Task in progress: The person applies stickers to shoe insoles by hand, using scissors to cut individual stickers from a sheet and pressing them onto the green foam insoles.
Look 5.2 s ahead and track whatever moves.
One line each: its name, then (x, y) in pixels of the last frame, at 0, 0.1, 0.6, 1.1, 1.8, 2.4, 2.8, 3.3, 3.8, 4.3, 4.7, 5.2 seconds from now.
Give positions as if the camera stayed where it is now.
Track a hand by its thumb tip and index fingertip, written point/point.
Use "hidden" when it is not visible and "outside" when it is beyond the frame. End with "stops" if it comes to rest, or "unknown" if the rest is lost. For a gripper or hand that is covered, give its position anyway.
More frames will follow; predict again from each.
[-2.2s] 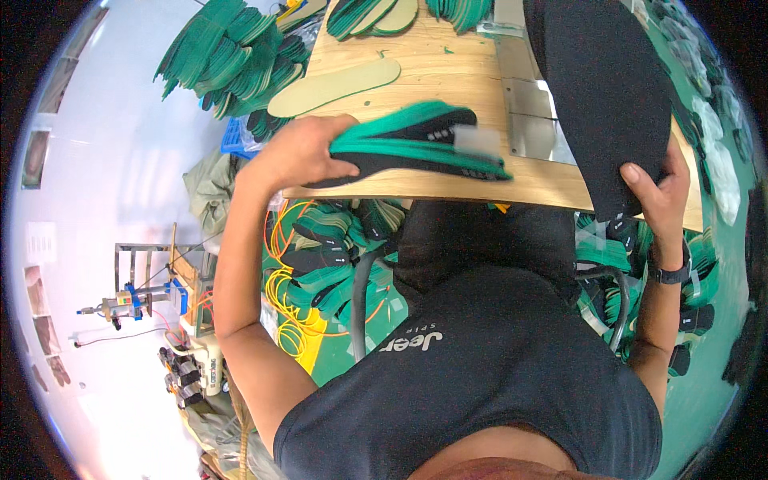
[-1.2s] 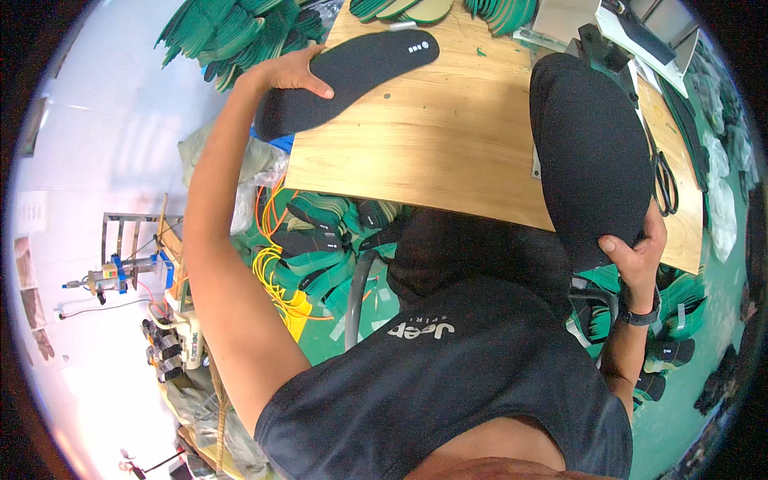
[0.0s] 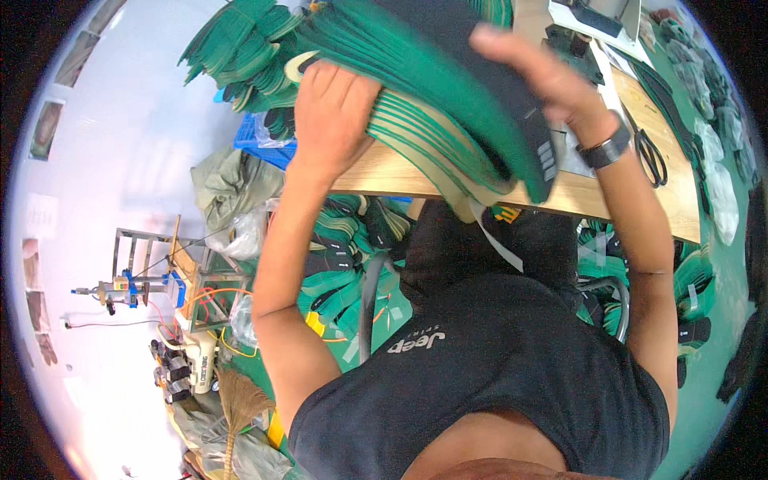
thick stack of black and green insoles: (444, 66) (422, 94) (378, 111) (391, 138) (400, 138) (396, 133) (401, 133) (347, 226) (385, 329) (456, 166) (452, 128) (453, 75)
small stack of black and green insoles: (414, 138) (395, 151) (368, 69) (379, 101) (388, 96) (385, 99) (387, 103) (329, 174) (377, 146) (429, 120) (434, 65) hidden
single tan insole: (390, 144) (376, 157) hidden hidden hidden hidden hidden hidden hidden hidden hidden hidden
rubber band: hidden hidden hidden hidden hidden hidden hidden hidden hidden hidden (415, 107) (458, 90)
left hand: (384, 102)/(389, 72) (378, 111)/(375, 85) (260, 117)/(243, 93) (310, 142)/(299, 115) (380, 170)/(322, 100) (369, 165)/(315, 96) (376, 159)/(331, 99) (317, 130)/(336, 115) (384, 255)/(399, 227) (304, 119)/(310, 120) (384, 173)/(378, 167) (440, 156)/(346, 81)
right hand: (519, 31)/(475, 36) (464, 64)/(424, 74) (410, 126)/(398, 71) (411, 150)/(380, 79) (413, 151)/(366, 77) (432, 146)/(394, 71) (414, 147)/(382, 74) (400, 241)/(347, 152) (450, 354)/(368, 288) (477, 186)/(453, 91) (446, 134)/(449, 62) (459, 43)/(444, 27)

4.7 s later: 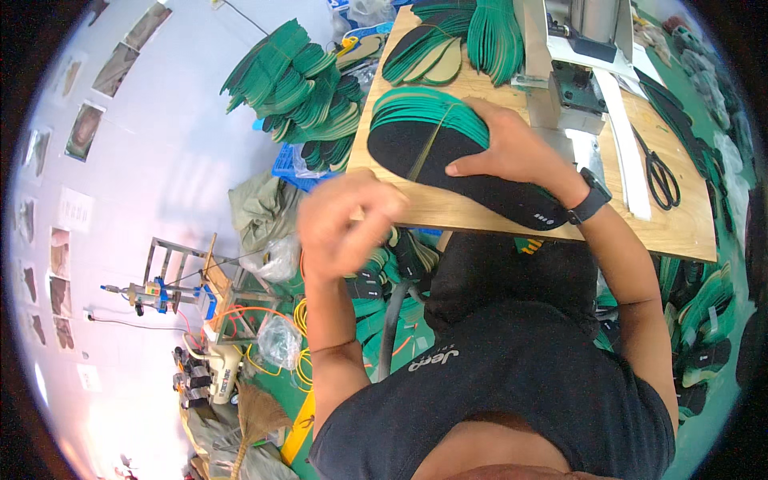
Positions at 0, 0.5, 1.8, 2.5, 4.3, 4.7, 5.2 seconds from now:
thick stack of black and green insoles: (462, 162) (454, 116) hidden hidden hidden hidden hidden
stack of green insoles with plain black top: (506, 36) (506, 36) (506, 36) (497, 13) (480, 149) (483, 153) (521, 183)
stack of green insoles with tan top: (482, 34) (482, 34) (482, 34) (481, 10) (435, 155) (426, 145) (446, 69)
rubber band: (430, 144) (459, 129) hidden hidden hidden hidden hidden
left hand: (396, 201)/(391, 197) (450, 187)/(369, 122) (315, 132)/(298, 119) (502, 54)/(466, 23) (426, 150)/(407, 110) (438, 117)/(440, 92) (447, 35)/(438, 12)
right hand: (456, 167)/(458, 101) (455, 88)/(446, 72) (500, 218)/(499, 201) (488, 217)/(490, 215) (487, 182)/(498, 122) (472, 160)/(473, 119) (533, 234)/(538, 167)

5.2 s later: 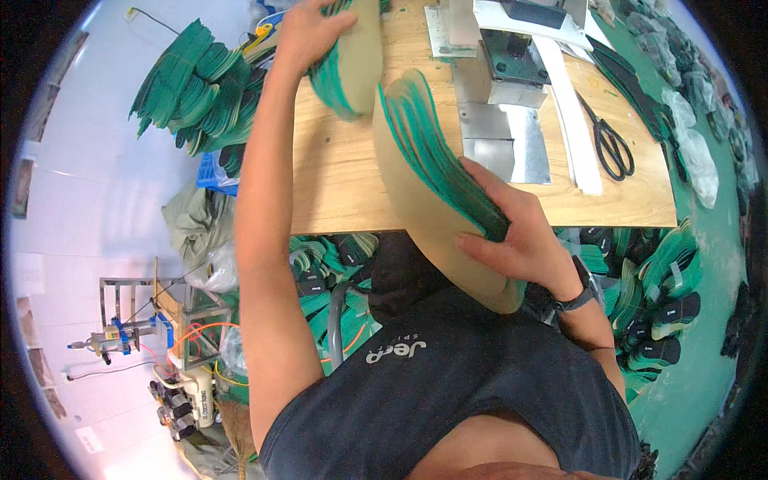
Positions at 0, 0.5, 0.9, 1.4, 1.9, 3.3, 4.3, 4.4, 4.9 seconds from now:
stack of green insoles with plain black top: (442, 186) (389, 153) (397, 187) (364, 174) (380, 181) (388, 177) (391, 185) (395, 190) (400, 186)
stack of green insoles with tan top: (350, 54) (374, 64) stops
left hand: (348, 15)/outside (388, 178)/(385, 114) (347, 218)/(341, 145) (343, 193)/(318, 142) (348, 211)/(314, 151) (338, 207)/(311, 162) (344, 223)/(305, 176) (348, 222)/(309, 175) (336, 224)/(309, 186)
right hand: (463, 240)/(463, 161) (401, 216)/(406, 146) (413, 206)/(376, 144) (434, 192)/(416, 133) (454, 196)/(440, 131) (475, 190)/(466, 153) (482, 200)/(475, 152) (483, 203)/(474, 156) (486, 199)/(479, 148)

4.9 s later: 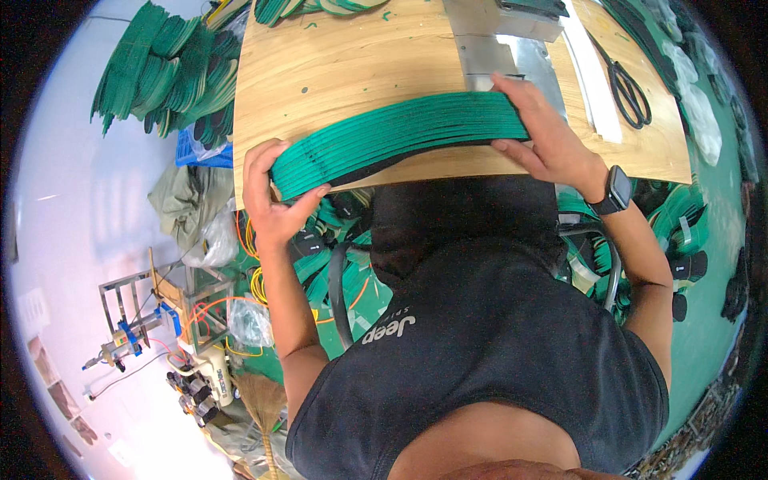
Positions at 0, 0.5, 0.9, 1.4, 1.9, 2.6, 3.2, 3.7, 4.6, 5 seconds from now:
stack of green insoles with plain black top: (400, 132) (397, 138) (401, 135) (424, 84) (396, 138) (438, 115) (441, 114) (437, 115) (438, 112) (434, 82)
left hand: (326, 183)/(289, 144) (331, 182)/(302, 141) (341, 181)/(302, 144) (348, 111)/(311, 76) (301, 183)/(260, 139) (334, 95)/(324, 72) (361, 162)/(335, 83) (361, 163)/(335, 83) (353, 157)/(321, 72) (353, 124)/(319, 48)
right hand: (499, 143)/(491, 85) (475, 150)/(471, 95) (486, 145)/(477, 88) (516, 109)/(529, 62) (494, 174)/(495, 110) (528, 104)/(540, 65) (539, 133)/(540, 76) (536, 137)/(540, 80) (535, 141)/(546, 83) (525, 103)/(533, 53)

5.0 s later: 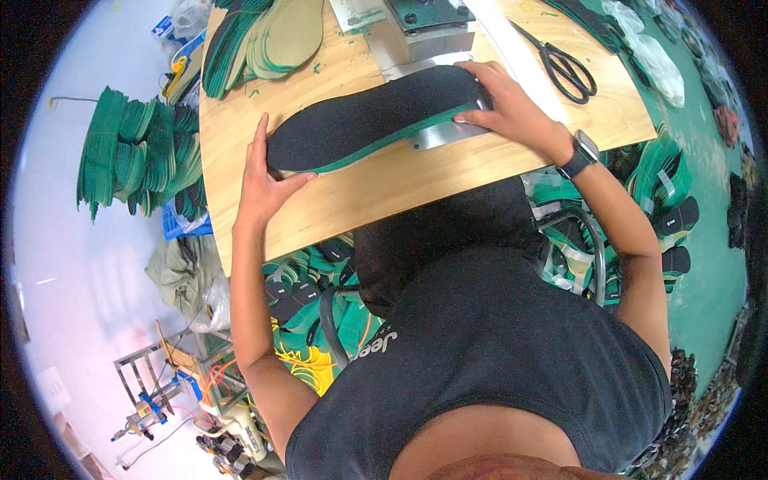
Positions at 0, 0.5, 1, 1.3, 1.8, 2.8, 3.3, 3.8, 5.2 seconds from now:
stack of green insoles with plain black top: (374, 120) (372, 102) (375, 99) (373, 98) (371, 101) (372, 95) stops
left hand: (311, 178)/(265, 115) (307, 155)/(263, 104) (303, 150)/(265, 108) (303, 149)/(261, 104) (305, 151)/(264, 107) (303, 142)/(258, 100) (243, 155)/(227, 135) (236, 145)/(232, 127) (386, 104)/(418, 108)
right hand: (463, 117)/(459, 65) (457, 97)/(458, 55) (453, 100)/(459, 54) (452, 99)/(458, 53) (453, 99)/(459, 53) (453, 82)/(457, 49) (500, 21)/(505, 8) outside (556, 92)/(561, 81)

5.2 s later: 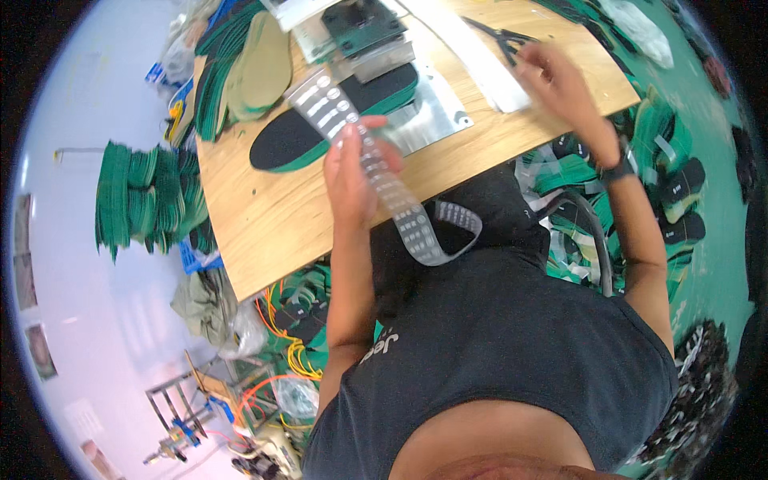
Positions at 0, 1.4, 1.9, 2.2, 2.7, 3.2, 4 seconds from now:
clear sticker strip: (386, 186) (418, 158) (386, 163) (379, 168) (396, 166) (402, 168) (409, 172)
black scissors: (510, 46) (456, 94) (502, 149) (495, 150) (481, 141) (479, 142) (487, 152)
left hand: (348, 126)/(381, 123) (412, 134)/(422, 134) (378, 135)/(387, 136) (374, 141)/(379, 140) (393, 143)/(398, 142) (398, 143)/(405, 142) (396, 150)/(410, 153)
right hand: (519, 78)/(524, 65) (430, 123)/(440, 108) (513, 194)/(501, 159) (508, 202)/(509, 152) (496, 193)/(497, 144) (495, 195)/(499, 145) (501, 201)/(511, 150)

